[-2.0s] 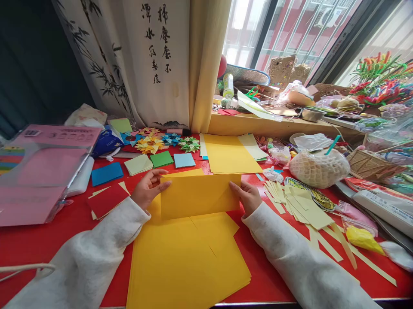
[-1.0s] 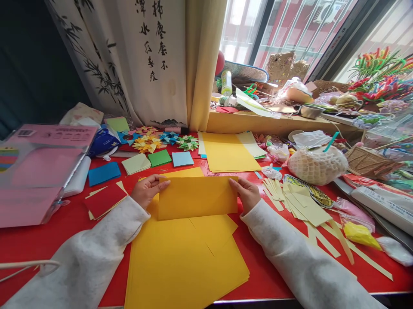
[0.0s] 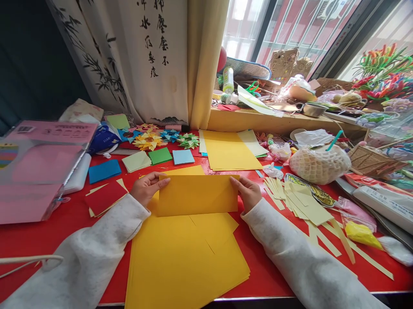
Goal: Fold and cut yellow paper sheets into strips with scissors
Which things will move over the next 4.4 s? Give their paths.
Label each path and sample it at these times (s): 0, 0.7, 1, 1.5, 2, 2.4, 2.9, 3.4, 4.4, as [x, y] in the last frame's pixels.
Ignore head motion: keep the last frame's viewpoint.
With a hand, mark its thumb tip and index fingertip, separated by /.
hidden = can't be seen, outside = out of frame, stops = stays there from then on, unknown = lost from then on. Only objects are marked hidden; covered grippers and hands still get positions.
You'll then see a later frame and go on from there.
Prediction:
folded yellow paper sheet: [197, 195] [198, 195] [197, 195] [197, 203] stops
left hand: [170, 179]/[168, 177] [170, 179]/[168, 177] [170, 179]/[168, 177] [177, 192]/[181, 180] [201, 229]/[213, 215] [203, 225]/[211, 209] [202, 223]/[211, 207] unknown
right hand: [233, 180]/[229, 180] [233, 180]/[229, 182] [233, 178]/[229, 180] [225, 185]/[223, 186] [223, 185]/[223, 191] [223, 185]/[225, 193] [223, 186]/[226, 193] [223, 185]/[226, 193] [211, 239]/[203, 225]

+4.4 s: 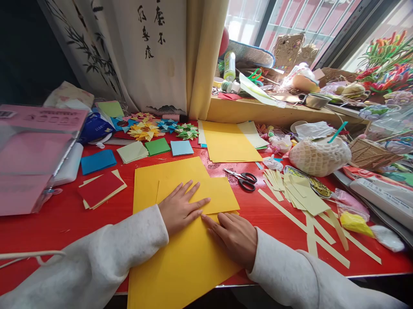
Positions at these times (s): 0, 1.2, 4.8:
folded yellow paper sheet: [199, 197] [197, 196] [186, 186]
right hand: [211, 230]/[203, 216] [248, 221]/[237, 207] [247, 234]/[245, 217]

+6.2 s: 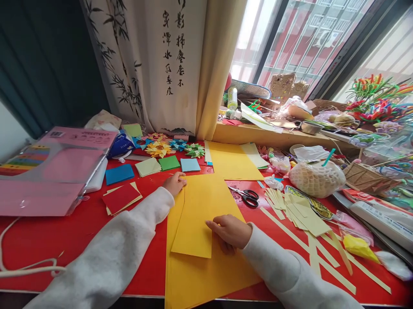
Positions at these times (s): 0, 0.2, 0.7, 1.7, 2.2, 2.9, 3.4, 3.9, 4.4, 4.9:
folded yellow paper sheet: [195, 218] [190, 222] [197, 217] [201, 225] [200, 221] [204, 217] [205, 218] [204, 217] [204, 216] [206, 204]
folded yellow paper sheet: [233, 220] [233, 220] [217, 244] [227, 235] [224, 235] [226, 233] [228, 235] [227, 235] [227, 233] [208, 206]
left hand: [185, 180]/[186, 177] [188, 185]/[190, 178] [190, 185]/[190, 177] [188, 181]/[185, 182] [188, 175]/[182, 176] [193, 179]/[189, 175] [194, 181]/[189, 177] [193, 182]/[190, 178] [190, 177]/[187, 178] [196, 184]/[193, 183]
right hand: [207, 221]/[217, 235] [210, 203]/[213, 198] [206, 203]/[213, 180] [212, 198]/[206, 195] [211, 195]/[207, 194] [214, 193]/[210, 190] [215, 192]/[211, 191] [214, 193]/[211, 190] [213, 193]/[211, 192] [215, 193]/[213, 187]

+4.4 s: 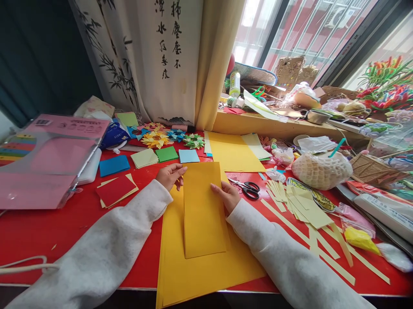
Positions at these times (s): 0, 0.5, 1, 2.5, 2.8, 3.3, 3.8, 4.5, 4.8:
folded yellow paper sheet: [203, 209] [205, 197] [207, 193] [207, 194] [207, 195] [207, 193] [207, 194] [215, 200] [197, 205]
folded yellow paper sheet: [226, 228] [207, 200] [206, 196] [206, 196] [206, 197] [205, 197] [202, 198] [192, 212] [219, 212]
left hand: [188, 168]/[185, 170] [195, 176]/[191, 174] [199, 185]/[197, 182] [192, 180]/[197, 166] [197, 187]/[202, 168] [200, 188]/[199, 168] [193, 180]/[194, 172] [214, 192]/[213, 172] [201, 184]/[206, 178]
right hand: [213, 186]/[210, 185] [215, 185]/[212, 179] [218, 183]/[215, 177] [218, 183]/[214, 180] [218, 182]/[216, 179] [218, 181]/[216, 179] [219, 181]/[216, 180] [220, 176]/[210, 178] [214, 184]/[212, 181]

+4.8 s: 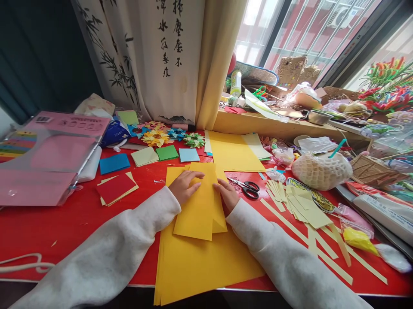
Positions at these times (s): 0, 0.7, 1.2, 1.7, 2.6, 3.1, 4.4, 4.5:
folded yellow paper sheet: [197, 203] [198, 198] [201, 199] [201, 205] [202, 205] [202, 205] [203, 192] [204, 192]
folded yellow paper sheet: [218, 211] [217, 213] [221, 215] [223, 220] [224, 222] [225, 223] [221, 210] [221, 210]
left hand: [201, 183]/[206, 177] [192, 172]/[192, 168] [197, 179]/[195, 166] [188, 169]/[189, 158] [186, 167]/[187, 159] [185, 165]/[187, 160] [196, 179]/[196, 179] [196, 179]/[196, 179]

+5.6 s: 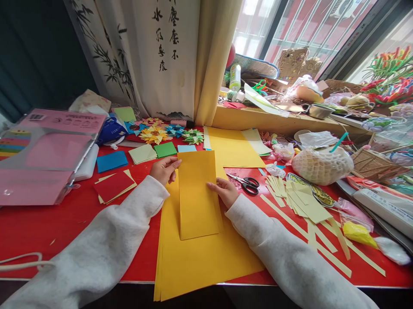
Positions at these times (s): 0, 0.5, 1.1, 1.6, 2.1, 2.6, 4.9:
folded yellow paper sheet: [198, 195] [197, 196] [199, 186] [204, 179] [194, 165] [184, 152] [198, 164]
folded yellow paper sheet: [218, 208] [218, 207] [217, 202] [211, 185] [211, 172] [194, 156] [208, 166]
black-handled scissors: [246, 184] [246, 184] [246, 184] [246, 184] [244, 182] [242, 173] [230, 181]
left hand: [183, 161]/[180, 161] [183, 161]/[180, 163] [195, 176]/[194, 175] [197, 183]/[197, 179] [190, 173]/[190, 169] [180, 161]/[180, 157] [191, 172]/[192, 169]
right hand: [210, 183]/[206, 181] [209, 184]/[206, 182] [214, 180]/[211, 177] [218, 173]/[216, 173] [252, 188]/[249, 181] [246, 178]/[247, 170] [214, 186]/[222, 184]

